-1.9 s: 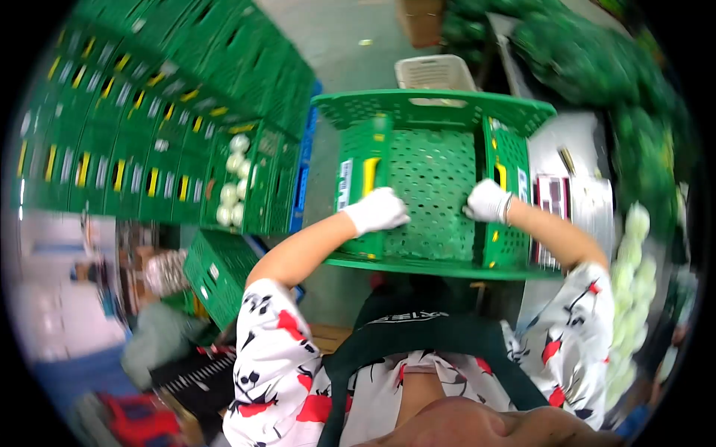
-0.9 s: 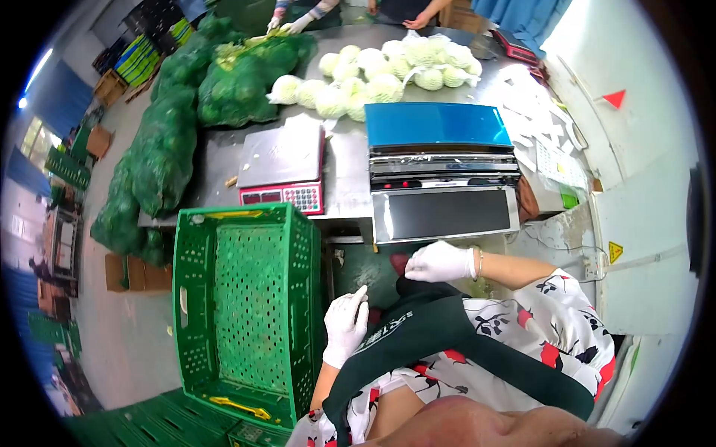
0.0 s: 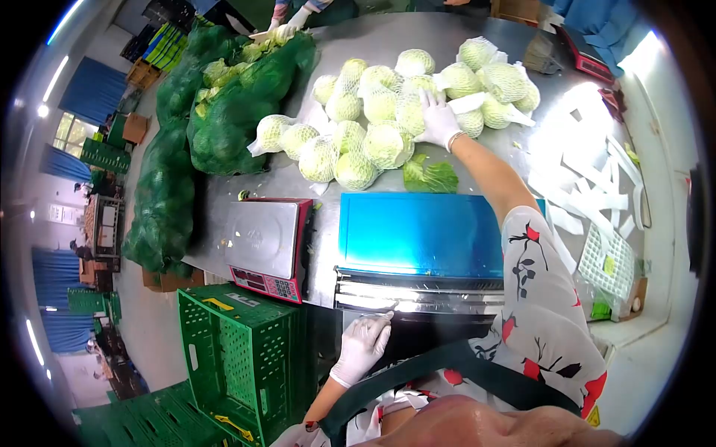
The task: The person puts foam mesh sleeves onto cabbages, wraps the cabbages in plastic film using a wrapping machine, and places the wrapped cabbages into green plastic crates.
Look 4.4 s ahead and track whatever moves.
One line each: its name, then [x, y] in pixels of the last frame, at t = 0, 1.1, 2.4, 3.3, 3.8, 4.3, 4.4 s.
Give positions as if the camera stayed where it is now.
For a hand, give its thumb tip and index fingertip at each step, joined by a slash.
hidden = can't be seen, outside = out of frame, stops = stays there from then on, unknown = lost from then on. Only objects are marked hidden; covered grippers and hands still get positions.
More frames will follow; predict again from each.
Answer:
cabbage in foam mesh sleeve: [414, 113] [448, 245] [449, 234] [431, 348] [429, 360] [419, 391] [410, 392]
clear plastic film sheet: hidden hidden [445, 286] [384, 342] [427, 367] hidden hidden
left hand: [387, 327]/[390, 315] [424, 277]/[402, 235] [438, 274]/[429, 203] [398, 373]/[405, 354] [396, 368]/[398, 371] [416, 363]/[415, 328] [398, 369]/[428, 357]
right hand: [418, 138]/[424, 88] [476, 270]/[487, 248] [455, 271]/[470, 207] [452, 378]/[449, 370] [453, 376]/[453, 375] [410, 376]/[401, 364] [430, 352]/[430, 341]

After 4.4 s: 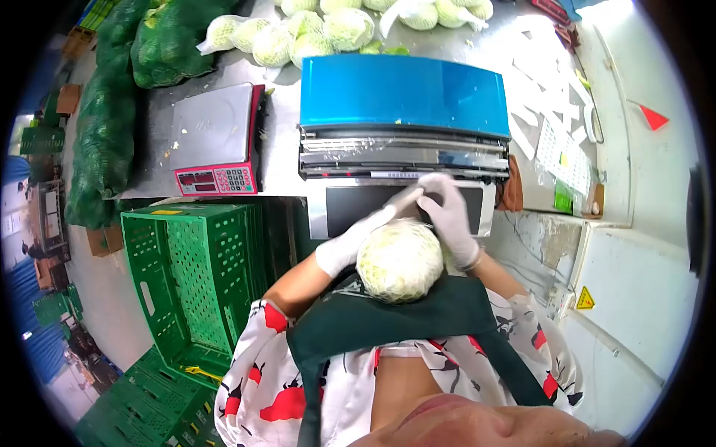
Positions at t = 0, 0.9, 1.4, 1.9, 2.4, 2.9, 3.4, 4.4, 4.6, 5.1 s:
cabbage in foam mesh sleeve: [399, 260] [184, 252] stops
cabbage in foam mesh sleeve: [348, 29] [349, 25] [340, 8] [403, 85] [419, 75] [403, 90] [420, 85] [413, 91] [413, 91] [411, 76]
clear plastic film sheet: hidden hidden hidden hidden hidden hidden hidden [409, 151] [421, 151] [411, 129]
left hand: [392, 204]/[419, 197] [167, 254]/[162, 250] [351, 31]/[303, 10] [390, 92]/[366, 64] [398, 94]/[392, 86] [417, 113]/[366, 61] [436, 138]/[441, 94] [346, 146]/[352, 137] [351, 177]/[361, 174] [405, 109]/[387, 44]
right hand: [418, 195]/[416, 182] [348, 9]/[353, 18] outside [428, 110]/[444, 84] [456, 100]/[462, 97] [433, 97]/[434, 91] [458, 85]/[461, 71] [475, 150]/[471, 142] [503, 180]/[499, 188] [427, 110]/[428, 53]

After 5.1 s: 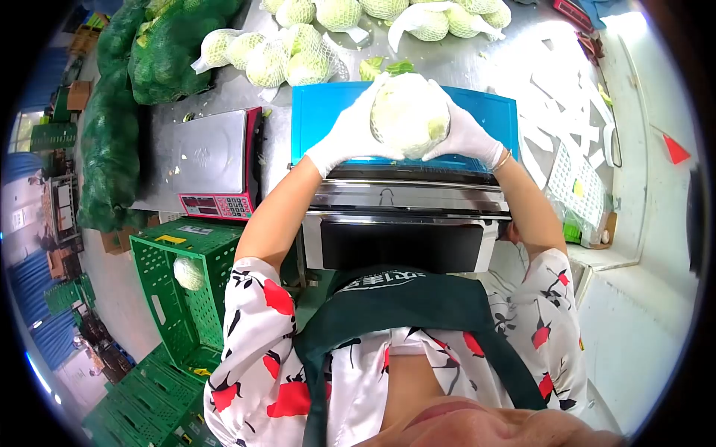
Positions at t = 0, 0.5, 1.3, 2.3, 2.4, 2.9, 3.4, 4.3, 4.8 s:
cabbage in foam mesh sleeve: [408, 115] [408, 267] [388, 262] [359, 302] [352, 287] [195, 292] [202, 296] [213, 302] [213, 302]
cabbage in foam mesh sleeve: [308, 68] [308, 68] [308, 68] [308, 68] [308, 68] [308, 68] [308, 68] [289, 51] [377, 117]
small pale green cabbage: [303, 40] [303, 40] [303, 40] [303, 40] [303, 40] [303, 40] [303, 40] [318, 4] [436, 117]
clear plastic film sheet: [405, 179] [405, 238] [388, 270] hidden hidden hidden hidden hidden hidden
left hand: [399, 157]/[381, 77] [393, 270]/[392, 247] [321, 254]/[325, 235] [332, 274]/[376, 264] [307, 259]/[357, 260] [174, 300]/[174, 278] [171, 223]/[164, 212] [306, 65]/[264, 51] [393, 146]/[341, 89]
right hand: [423, 158]/[430, 84] [426, 280]/[419, 258] [466, 264]/[459, 278] [345, 302]/[334, 282] [344, 288]/[336, 269] [323, 117]/[315, 117] [311, 32]/[319, 35] outside [432, 127]/[450, 116]

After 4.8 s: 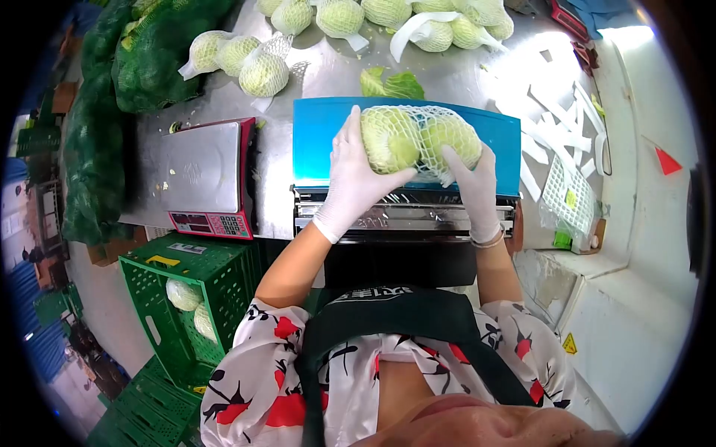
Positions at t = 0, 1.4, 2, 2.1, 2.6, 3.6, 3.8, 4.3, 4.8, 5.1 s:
cabbage in foam mesh sleeve: [388, 140] [165, 187] [163, 194] [163, 194] [159, 193] [142, 226] [142, 226] [191, 170] [185, 176] [198, 171]
small pale green cabbage: [450, 143] [182, 151] [184, 152] [184, 153] [185, 161] [205, 173] [237, 101] [232, 114] [270, 116] [278, 118]
left hand: [407, 174]/[353, 110] [206, 191]/[162, 204] [197, 186]/[156, 198] [197, 185]/[156, 196] [201, 167]/[158, 177] [208, 216]/[157, 213] [193, 239]/[170, 239] [220, 163]/[175, 175] [199, 184]/[173, 199] [217, 211]/[200, 217]
right hand: [445, 153]/[461, 139] [188, 109]/[181, 128] [194, 108]/[186, 128] [196, 109]/[188, 128] [195, 129]/[195, 129] [194, 154]/[196, 148] [228, 77]/[227, 83] [216, 94]/[222, 101] [254, 122]/[269, 97] [178, 98]/[189, 74]

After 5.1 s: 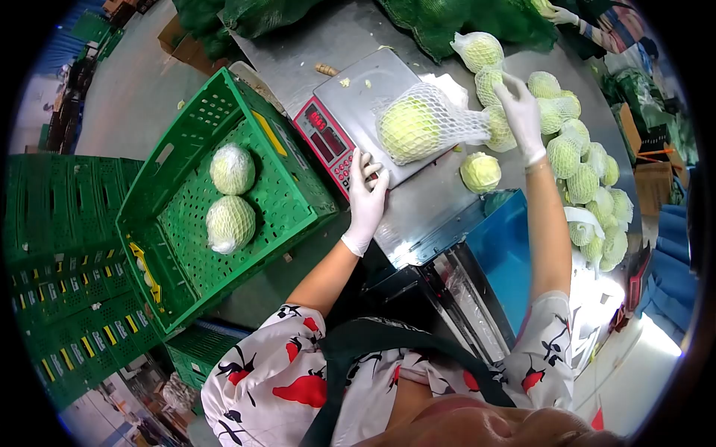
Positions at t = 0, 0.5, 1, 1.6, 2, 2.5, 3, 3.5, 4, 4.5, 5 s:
cabbage in foam mesh sleeve: [412, 127] [424, 129] [536, 225] [544, 311] [542, 331] [542, 331] [541, 319] [472, 362] [436, 352] [403, 354] [416, 372]
clear plastic film sheet: hidden hidden hidden hidden hidden [487, 326] [512, 344] [493, 349] [449, 350] [404, 357] hidden
left hand: [387, 173]/[356, 150] [404, 132]/[408, 127] [528, 252]/[524, 191] [525, 324]/[551, 269] [517, 319]/[543, 279] [467, 288]/[482, 269] [509, 325]/[562, 291] [476, 377]/[475, 345] [430, 352]/[427, 345] [386, 341]/[384, 340] [466, 357]/[483, 333]
right hand: [495, 84]/[505, 77] [454, 114]/[450, 110] [579, 234]/[566, 203] [551, 345]/[557, 336] [545, 339]/[554, 332] [508, 359]/[511, 354] [526, 347]/[571, 325] [493, 380]/[487, 358] [464, 370]/[445, 359] [410, 378]/[417, 370] [441, 368]/[440, 357]

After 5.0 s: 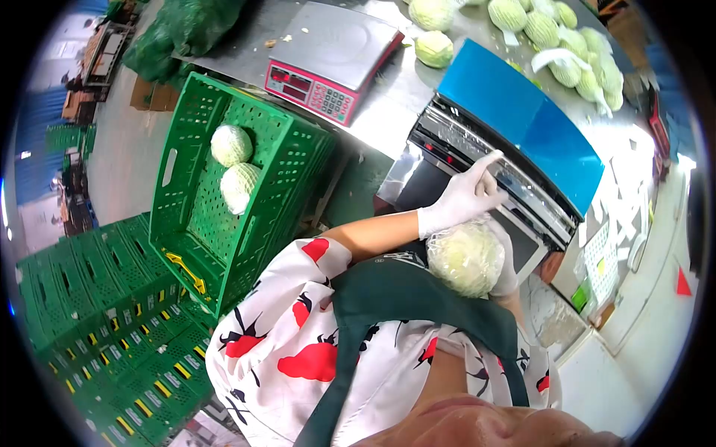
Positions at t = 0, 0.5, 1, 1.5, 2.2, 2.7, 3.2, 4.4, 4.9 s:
cabbage in foam mesh sleeve: [465, 257] [234, 143] [262, 143] [262, 143] [262, 143] hidden hidden hidden hidden
cabbage in foam mesh sleeve: [432, 10] [432, 10] [431, 11] [453, 0] [550, 128] [555, 136] [555, 136] [477, 231] [464, 235]
clear plastic film sheet: hidden hidden hidden hidden hidden [509, 171] [543, 201] [478, 216] [459, 243]
left hand: [497, 195]/[500, 163] [197, 142]/[223, 119] [200, 137]/[200, 133] [270, 56]/[281, 47] [543, 149]/[536, 95] [458, 136]/[458, 99] [491, 191]/[502, 189] [472, 219]/[462, 219] [414, 208]/[421, 208]
right hand: [482, 228]/[476, 218] [511, 49]/[518, 47] outside/[461, 9] outside [575, 134]/[563, 128] [550, 211]/[569, 211] [573, 283]/[570, 276] [502, 235]/[479, 235] [505, 271]/[494, 281]

